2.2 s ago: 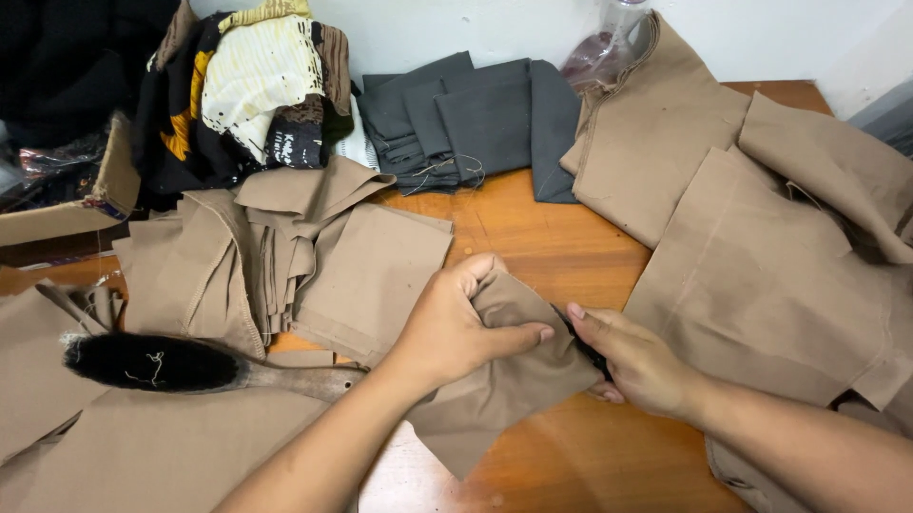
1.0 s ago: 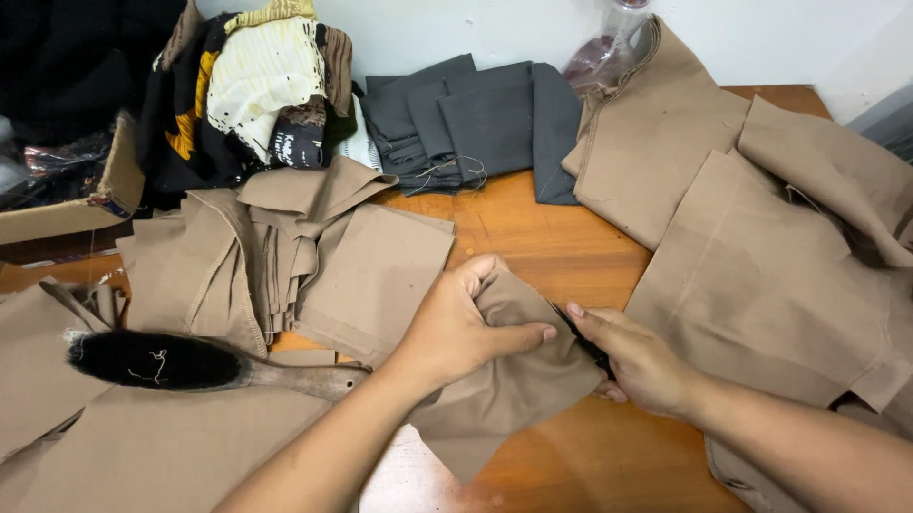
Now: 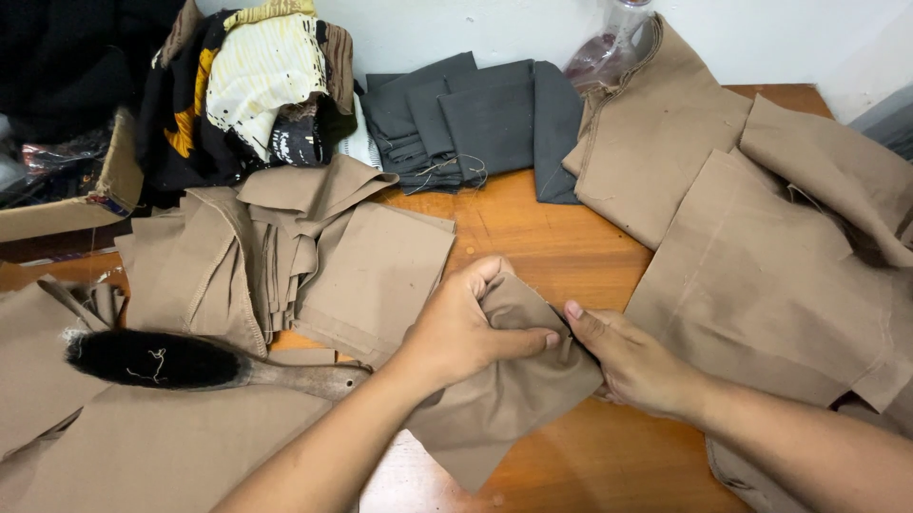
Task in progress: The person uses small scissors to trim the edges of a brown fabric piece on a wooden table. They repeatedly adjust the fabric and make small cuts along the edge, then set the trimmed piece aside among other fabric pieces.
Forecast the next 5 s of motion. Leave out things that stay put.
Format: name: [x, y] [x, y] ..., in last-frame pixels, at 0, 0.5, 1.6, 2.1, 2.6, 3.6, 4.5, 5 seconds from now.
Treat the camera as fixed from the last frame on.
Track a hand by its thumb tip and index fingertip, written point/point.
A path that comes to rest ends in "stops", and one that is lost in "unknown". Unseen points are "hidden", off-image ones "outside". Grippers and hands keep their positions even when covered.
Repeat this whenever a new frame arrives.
brown fabric piece: [502, 385] [502, 384] [495, 366] [491, 379] [509, 385] [518, 388] stops
small black thread snips: [583, 346] [589, 337] [602, 308] [597, 330] [596, 317] [569, 329] stops
left hand: [548, 337]/[519, 314] [548, 340]/[518, 313] [448, 225]/[454, 245] [491, 287]/[502, 278] [513, 272]/[508, 298] [555, 344]/[527, 301] [555, 349]/[517, 300] [553, 352]/[518, 298]
right hand: [571, 303]/[566, 377] [581, 300]/[573, 357] [581, 339]/[613, 336] [571, 353]/[546, 353] [546, 340]/[567, 343] [574, 317]/[574, 346] [566, 310]/[580, 363] [566, 311]/[586, 361]

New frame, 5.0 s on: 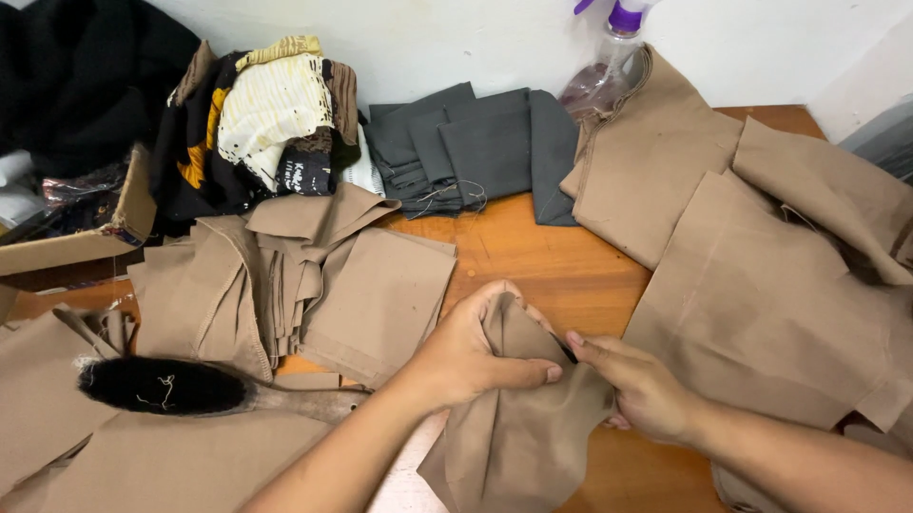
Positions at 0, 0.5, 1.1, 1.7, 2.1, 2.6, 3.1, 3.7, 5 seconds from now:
brown fabric piece: [519, 415] [518, 416] [518, 416] [517, 417] [517, 414] [517, 414] [517, 415] [515, 417] [488, 420]
small black thread snips: [573, 356] [573, 355] [574, 354] [573, 357] [573, 353] [572, 356] [573, 357] [580, 341] [599, 379]
left hand: [554, 377]/[519, 323] [557, 375]/[530, 329] [558, 375]/[531, 325] [558, 374]/[528, 329] [556, 372]/[534, 328] [557, 369]/[534, 330] [559, 369]/[535, 330] [562, 375]/[543, 329] [499, 313]/[501, 320]
right hand: [567, 333]/[589, 384] [568, 333]/[578, 387] [567, 332]/[573, 380] [565, 331]/[526, 338] [569, 333]/[559, 373] [563, 330]/[545, 378] [564, 330]/[524, 370] [584, 323]/[534, 325] [567, 410]/[604, 420]

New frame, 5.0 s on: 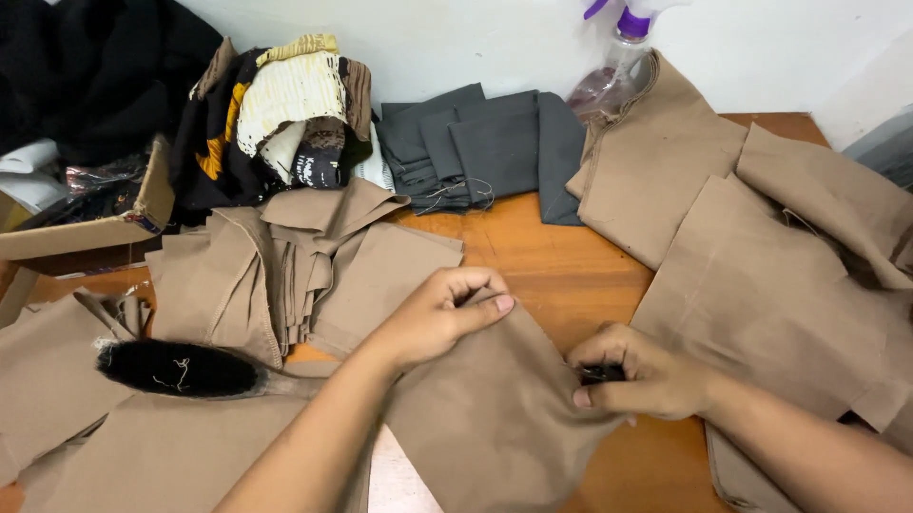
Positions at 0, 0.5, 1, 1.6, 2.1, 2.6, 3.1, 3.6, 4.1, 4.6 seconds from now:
brown fabric piece: [492, 410] [515, 409] [525, 403] [525, 402] [522, 401] [521, 402] [523, 404] stops
small black thread snips: [601, 373] [588, 355] [579, 350] [581, 351] [575, 346] [574, 346] [575, 347] [576, 349] [576, 350] [584, 354]
left hand: [505, 308]/[507, 314] [540, 313]/[539, 308] [554, 342]/[544, 291] [552, 339]/[540, 288] [552, 337]/[540, 287] [553, 339]/[541, 291] [559, 345]/[552, 292] [565, 356]/[542, 319] [567, 358]/[534, 327] [565, 355]/[540, 322]
right hand: [569, 402]/[604, 413] [562, 370]/[583, 390] [576, 327]/[554, 370] [574, 327]/[542, 364] [574, 326]/[543, 373] [573, 326]/[551, 380] [574, 325]/[547, 370] [573, 326]/[573, 379] [573, 325]/[567, 381] [575, 324]/[548, 364]

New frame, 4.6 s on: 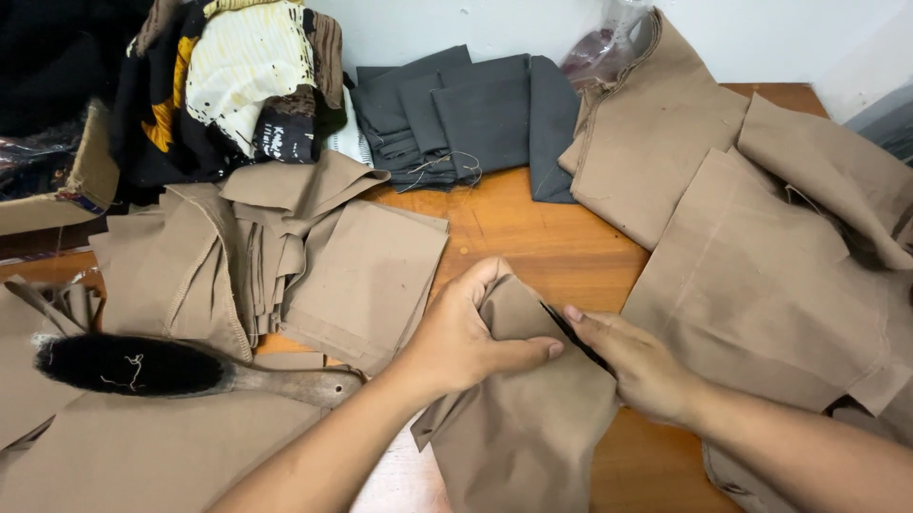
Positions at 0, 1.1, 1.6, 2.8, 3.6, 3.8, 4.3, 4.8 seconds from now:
small black thread snips: [578, 341] [570, 336] [570, 331] [572, 323] [570, 322] [569, 322] [579, 335] [578, 336]
left hand: [560, 346]/[533, 310] [564, 350]/[527, 314] [558, 338]/[530, 310] [547, 335]/[532, 310] [545, 337]/[529, 310] [553, 331]/[515, 316] [554, 348]/[538, 319] [555, 352]/[540, 325]
right hand: [569, 309]/[539, 351] [569, 308]/[560, 373] [570, 308]/[566, 371] [554, 297]/[541, 353] [563, 292]/[539, 363] [568, 302]/[552, 355] [575, 304]/[542, 349] [571, 303]/[528, 349]

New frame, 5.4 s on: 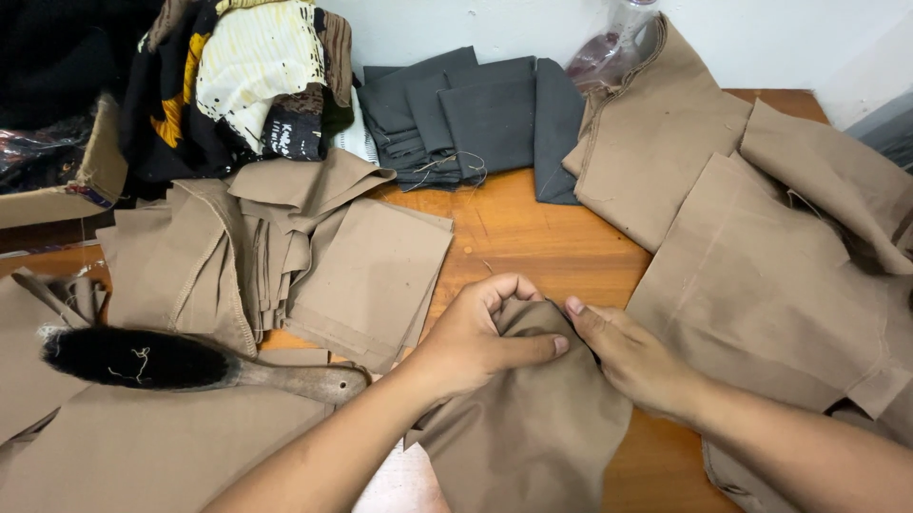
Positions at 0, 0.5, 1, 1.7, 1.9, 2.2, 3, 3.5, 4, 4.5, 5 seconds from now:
brown fabric piece: [524, 413] [527, 409] [536, 404] [521, 410] [521, 414] [521, 397] [515, 393] [520, 394] stops
small black thread snips: [581, 335] [575, 304] [601, 307] [608, 298] [608, 311] [614, 303] [602, 308] stops
left hand: [562, 349]/[547, 320] [554, 339]/[540, 313] [494, 306]/[489, 291] [512, 287]/[510, 285] [522, 296]/[519, 303] [519, 313]/[515, 287] [510, 264]/[512, 289] [494, 259]/[510, 276] [487, 249]/[455, 231] [517, 287]/[519, 263] [535, 325]/[536, 273]
right hand: [582, 310]/[537, 346] [560, 315]/[555, 334] [558, 343]/[563, 331] [569, 330]/[598, 310] [551, 348]/[601, 326] [556, 340]/[610, 322] [549, 348]/[594, 326] [549, 349]/[589, 330] [552, 348]/[587, 330] [550, 347]/[590, 329] [557, 348]/[597, 327]

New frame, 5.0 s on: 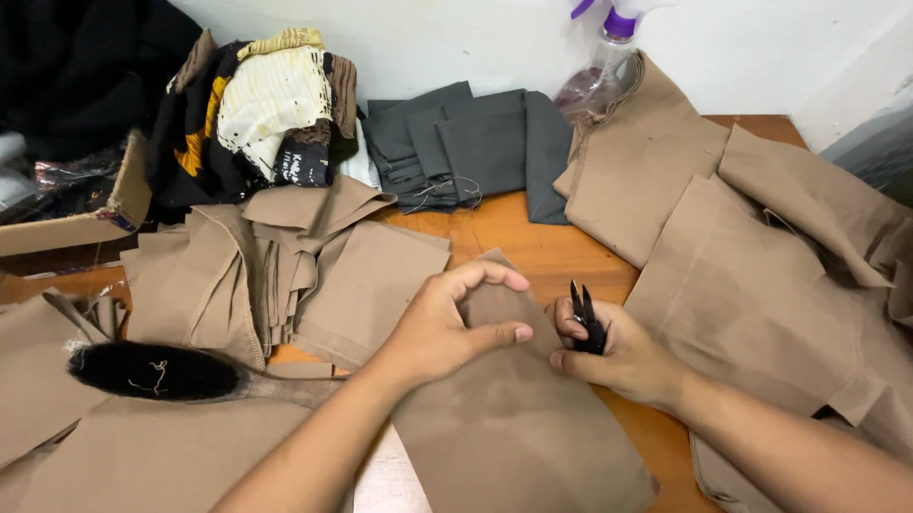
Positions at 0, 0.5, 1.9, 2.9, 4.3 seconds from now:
small black thread snips: [588, 321] [582, 320] [566, 332] stops
left hand: [524, 337]/[524, 288] [532, 338]/[510, 276] [533, 333]/[496, 275] [541, 338]/[506, 278] [545, 342]/[510, 284]
right hand: [547, 359]/[583, 338] [544, 349]/[575, 343] [572, 315]/[524, 361] [565, 311]/[537, 358] [563, 306]/[547, 367]

